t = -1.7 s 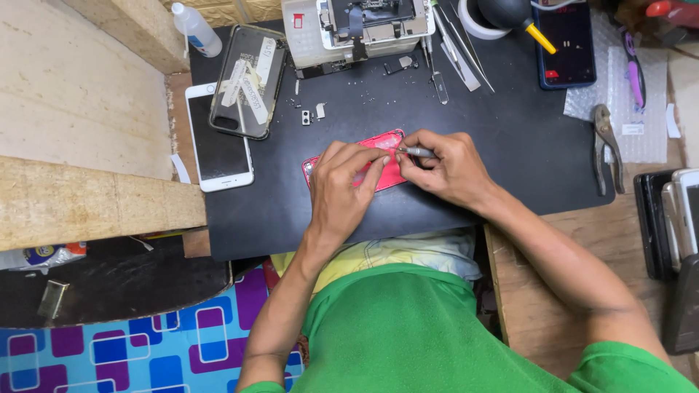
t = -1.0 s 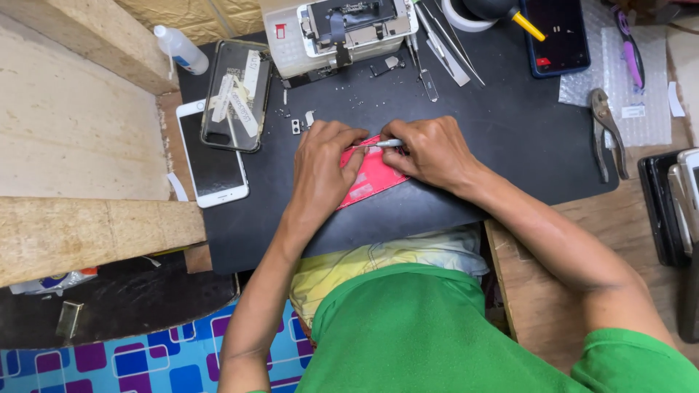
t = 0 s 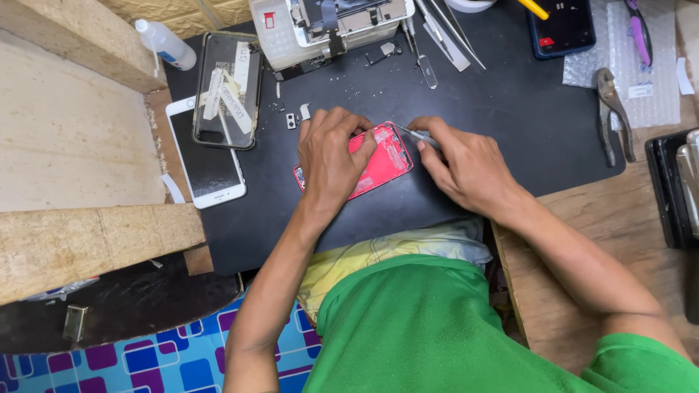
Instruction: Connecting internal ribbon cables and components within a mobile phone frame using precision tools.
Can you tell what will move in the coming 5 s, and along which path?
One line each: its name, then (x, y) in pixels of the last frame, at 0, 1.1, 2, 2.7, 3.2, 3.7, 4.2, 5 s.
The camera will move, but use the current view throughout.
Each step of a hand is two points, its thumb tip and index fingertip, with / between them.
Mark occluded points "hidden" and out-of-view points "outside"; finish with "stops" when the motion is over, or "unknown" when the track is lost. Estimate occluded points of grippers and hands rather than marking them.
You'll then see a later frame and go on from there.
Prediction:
silver precision screwdriver with red cap: (430, 141) (425, 152) (424, 153) (440, 130) (426, 114) (425, 113) (427, 117) (424, 138)
right hand: (423, 143)/(414, 128) (401, 149)/(391, 141) (402, 148)/(393, 142) (423, 125)/(410, 115) (410, 110)/(406, 107) (410, 109)/(406, 109) (410, 113)/(405, 109) (405, 136)/(399, 134)

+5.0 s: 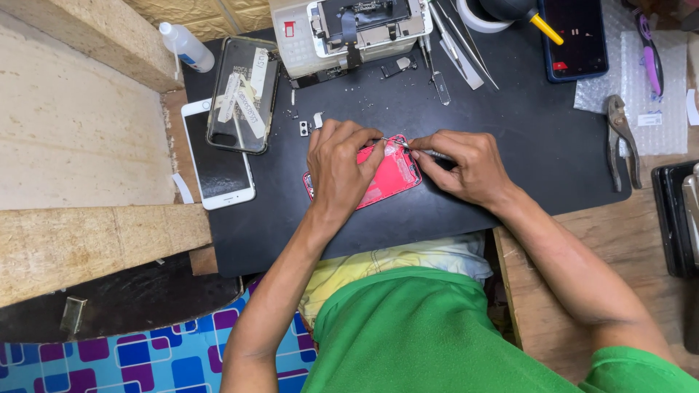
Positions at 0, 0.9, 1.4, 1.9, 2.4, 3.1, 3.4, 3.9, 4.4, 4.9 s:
silver precision screwdriver with red cap: (435, 154) (433, 154) (433, 153) (435, 147) (443, 140) (418, 167) (415, 165) (413, 163) stops
left hand: (381, 145)/(380, 139) (380, 145)/(381, 141) (381, 144)/(381, 139) (380, 145)/(378, 139) (363, 145)/(362, 145) stops
right hand: (415, 151)/(409, 149) (416, 152)/(411, 150) (415, 151)/(410, 150) (421, 144)/(416, 138) (431, 138)/(427, 131) (400, 158)/(401, 151) (397, 157)/(398, 150) stops

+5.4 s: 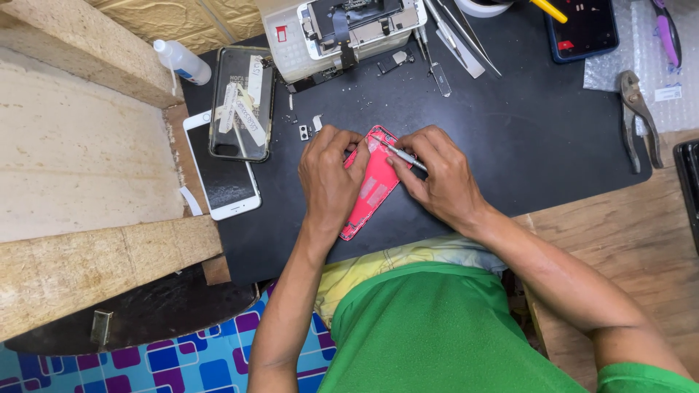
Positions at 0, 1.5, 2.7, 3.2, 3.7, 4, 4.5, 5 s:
silver precision screwdriver with red cap: (412, 160) (418, 159) (434, 128) (427, 128) (427, 129) (427, 129) (431, 133) (431, 150)
left hand: (362, 142)/(362, 145) (364, 144)/(362, 145) (359, 148)/(361, 139) (360, 147)/(362, 139) (359, 148)/(362, 141) (359, 149)/(362, 142) (359, 149)/(361, 142) (370, 141)/(367, 125)
right hand: (391, 155)/(395, 147) (395, 147)/(404, 148) (418, 122)/(423, 118) (411, 121)/(417, 118) (411, 121)/(417, 118) (410, 122)/(416, 119) (413, 122)/(416, 124) (410, 134)/(408, 141)

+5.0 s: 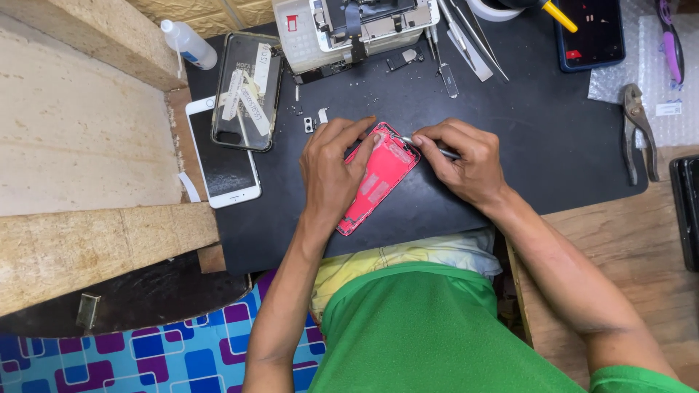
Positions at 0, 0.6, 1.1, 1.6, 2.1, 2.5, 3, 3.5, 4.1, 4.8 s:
silver precision screwdriver with red cap: (436, 150) (435, 151) (435, 151) (434, 151) (434, 150) (435, 149) (439, 132) (438, 132) (427, 162) (412, 163)
left hand: (375, 137)/(374, 120) (375, 137)/(379, 131) (374, 137)/(378, 133) (374, 138)/(378, 134) (373, 137)/(377, 133) (374, 138)/(375, 129) (371, 140)/(372, 128) (371, 140)/(372, 128) (359, 143)/(364, 132) (357, 144)/(363, 136)
right hand: (416, 132)/(414, 139) (415, 134)/(412, 141) (414, 136)/(410, 141) (413, 137)/(410, 141) (412, 137)/(410, 143) (413, 137)/(411, 141) (426, 117)/(427, 122) (425, 118)/(426, 123) (407, 149)/(406, 146) (395, 157)/(393, 152)

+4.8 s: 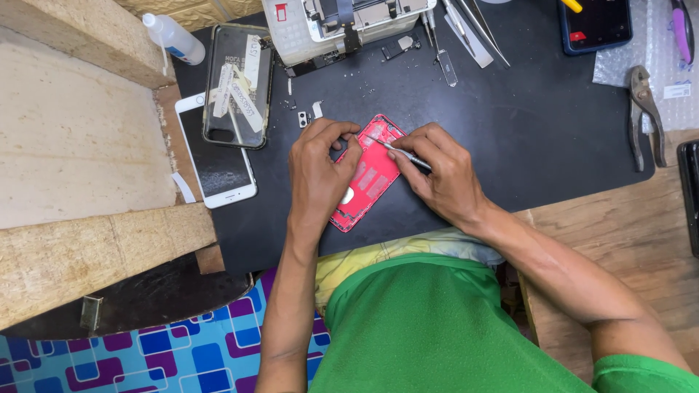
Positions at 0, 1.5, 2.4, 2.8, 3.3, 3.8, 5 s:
silver precision screwdriver with red cap: (411, 157) (392, 165) (394, 161) (395, 160) (395, 160) (399, 160) (410, 160)

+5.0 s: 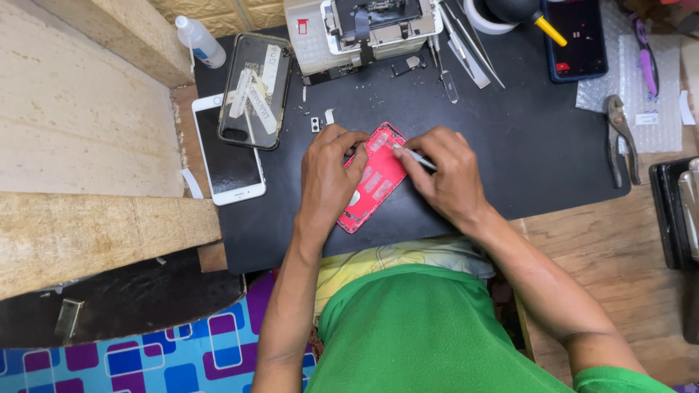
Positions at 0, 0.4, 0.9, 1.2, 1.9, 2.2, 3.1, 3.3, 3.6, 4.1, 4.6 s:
red phone back housing: (368, 178) (370, 176) (369, 177) (369, 178) (371, 177) (375, 179) (384, 181) (389, 183) (381, 193) (415, 182) (415, 181)
silver precision screwdriver with red cap: (422, 160) (489, 69) (483, 67) stops
black ribbon cable assembly: (364, 20) (364, 20) (364, 20) (364, 20) (364, 22) (389, 97) (378, 144) (384, 141) (375, 155) (410, 143) (410, 142)
left hand: (362, 147)/(369, 140) (362, 147)/(368, 138) (363, 148)/(367, 136) (363, 148)/(365, 138) (366, 229)/(345, 173) (380, 227)/(358, 185) (410, 229)/(369, 188) (377, 203)/(361, 162) (373, 195)/(369, 171) (407, 184)/(405, 163) (409, 182)/(405, 161)
right hand: (397, 150)/(402, 149) (497, 73)/(491, 68) (478, 60)/(479, 56) (476, 61)/(479, 57) (368, 52)/(365, 46) (397, 133)/(390, 128) (384, 181)/(382, 171) (384, 178)/(384, 166) (501, 193)/(519, 172) (680, 290)/outside (610, 224)/(666, 209)

